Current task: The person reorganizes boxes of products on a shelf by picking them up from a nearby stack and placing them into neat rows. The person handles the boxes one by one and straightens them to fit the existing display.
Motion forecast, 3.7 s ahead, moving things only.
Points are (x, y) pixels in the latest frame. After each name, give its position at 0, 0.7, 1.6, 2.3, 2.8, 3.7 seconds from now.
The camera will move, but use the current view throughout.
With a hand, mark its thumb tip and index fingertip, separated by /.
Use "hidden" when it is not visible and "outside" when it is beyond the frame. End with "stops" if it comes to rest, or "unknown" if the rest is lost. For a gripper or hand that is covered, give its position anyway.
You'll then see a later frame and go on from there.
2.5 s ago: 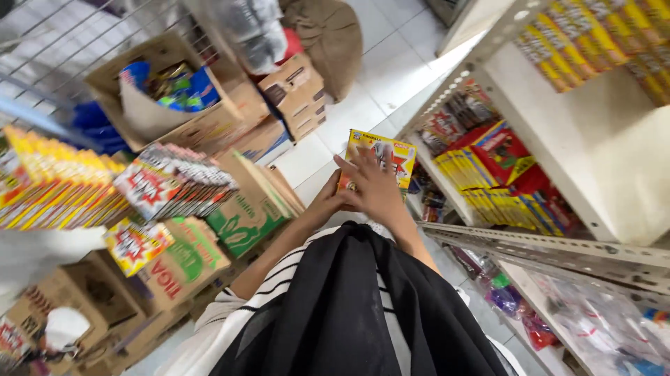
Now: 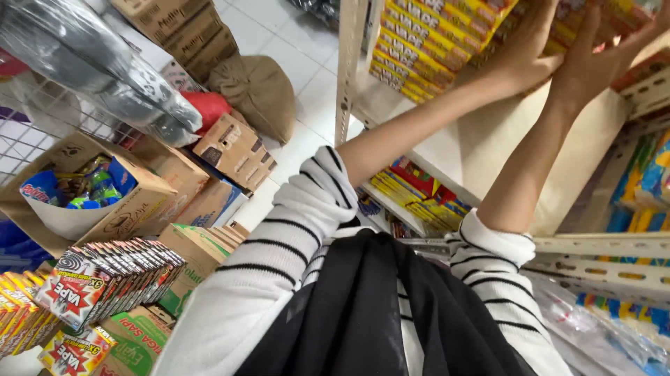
yellow VAPE mosquito coil box: (75, 353) (75, 353) (75, 353) (82, 299) (163, 296) (330, 169)
left hand: (572, 41)/outside (329, 203)/(334, 185) (105, 348)/(94, 340) (80, 313)/(77, 313) (139, 310)/(132, 299) (315, 192)/(303, 172)
right hand: (589, 28)/(662, 13) (356, 184)/(358, 169) (161, 281)/(149, 279) (134, 280)/(137, 273) (197, 271)/(196, 262) (363, 138)/(362, 109)

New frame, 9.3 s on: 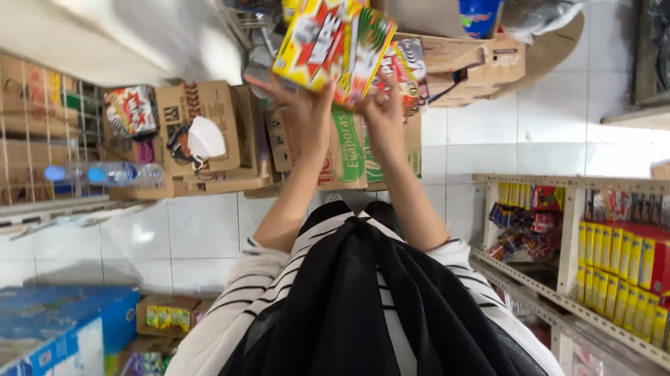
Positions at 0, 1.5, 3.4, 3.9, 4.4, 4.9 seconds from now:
yellow VAPE mosquito coil box: (333, 47) outside hidden hidden hidden hidden
left hand: (330, 85)/(277, 67) (583, 262)/(582, 250) unknown
right hand: (360, 100)/(376, 75) (622, 302)/(653, 286) unknown

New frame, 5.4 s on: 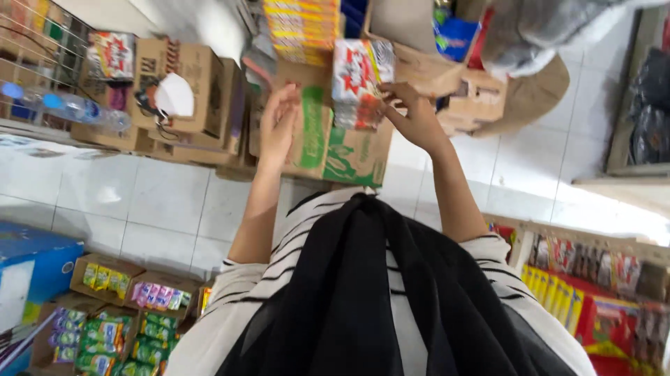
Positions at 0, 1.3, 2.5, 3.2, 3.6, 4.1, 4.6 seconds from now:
yellow VAPE mosquito coil box: hidden (462, 137) (657, 334) outside hidden hidden hidden
left hand: (294, 105)/(293, 89) (415, 164)/(413, 115) (590, 313)/(608, 275) outside unknown
right hand: (383, 108)/(383, 89) (463, 173)/(499, 144) (621, 375)/outside outside outside outside (645, 318)/(652, 316)

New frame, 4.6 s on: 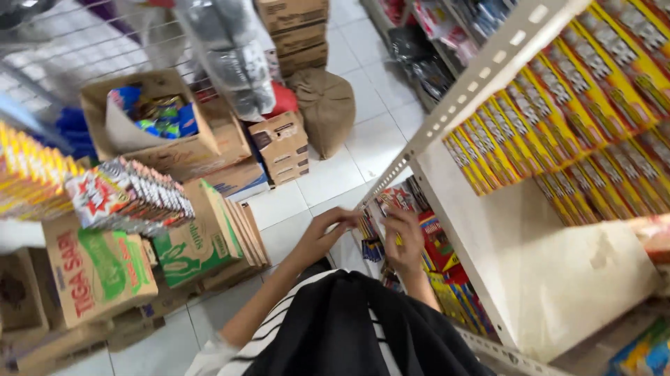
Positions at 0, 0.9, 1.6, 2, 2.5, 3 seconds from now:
yellow VAPE mosquito coil box: outside outside outside (34, 176) (219, 171) (346, 183)
left hand: (349, 224)/(360, 214) (30, 266)/(30, 249) (62, 175)/(67, 170) (52, 214)/(77, 200) (217, 210)/(222, 197) (310, 208)/(319, 189)
right hand: (388, 223)/(384, 219) (201, 203)/(191, 197) (35, 112)/(39, 97) (119, 185)/(117, 177) (243, 187)/(262, 149) (374, 202)/(415, 180)

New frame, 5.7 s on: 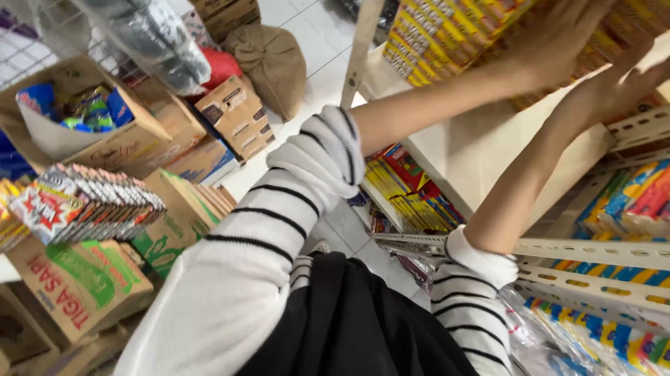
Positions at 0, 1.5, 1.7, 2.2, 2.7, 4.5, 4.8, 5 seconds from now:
yellow VAPE mosquito coil box: hidden outside outside (40, 204) (204, 209) hidden hidden hidden
left hand: (569, 52)/(611, 1) outside outside (58, 251)/(52, 229) (181, 237)/(189, 210) unknown
right hand: (639, 50)/outside outside outside outside (162, 248)/(161, 209) outside outside (551, 134)/(601, 127)

